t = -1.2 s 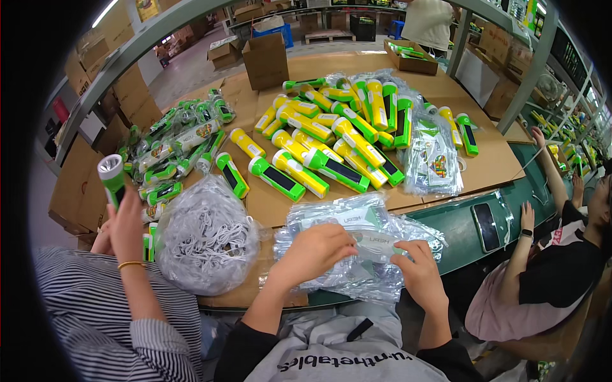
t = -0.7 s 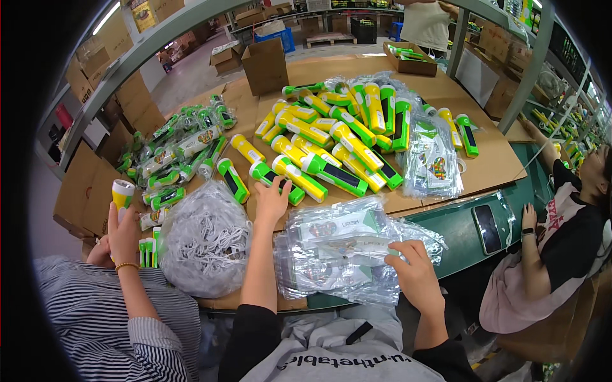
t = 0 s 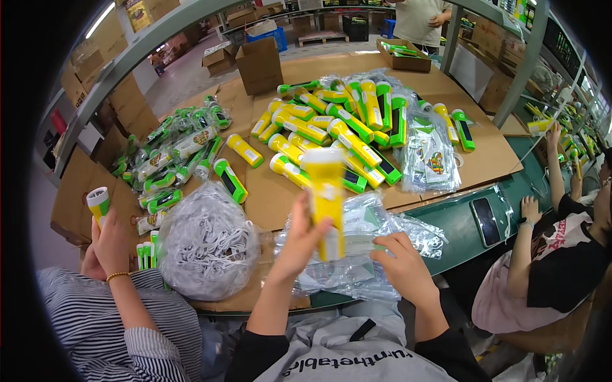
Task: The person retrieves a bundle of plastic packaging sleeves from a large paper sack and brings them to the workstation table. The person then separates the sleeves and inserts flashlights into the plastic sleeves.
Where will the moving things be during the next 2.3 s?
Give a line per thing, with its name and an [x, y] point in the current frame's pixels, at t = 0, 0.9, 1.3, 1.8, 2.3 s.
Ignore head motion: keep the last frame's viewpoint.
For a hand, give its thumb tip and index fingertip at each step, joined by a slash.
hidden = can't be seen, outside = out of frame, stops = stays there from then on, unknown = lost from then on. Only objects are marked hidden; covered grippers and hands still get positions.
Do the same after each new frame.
green and yellow flashlight: [326, 202] [354, 253] [377, 247] [362, 255] [185, 139]
clear printed plastic sleeve: [358, 248] [394, 248] [379, 243] [361, 253] [182, 143]
left hand: [329, 216]/[318, 187] [354, 268]/[371, 240] [340, 259]/[342, 246] [339, 262]/[335, 240] [146, 162]/[143, 160]
right hand: [387, 265]/[377, 255] [395, 257]/[396, 250] [420, 229]/[420, 223] [343, 260]/[349, 254] [400, 229]/[402, 221]

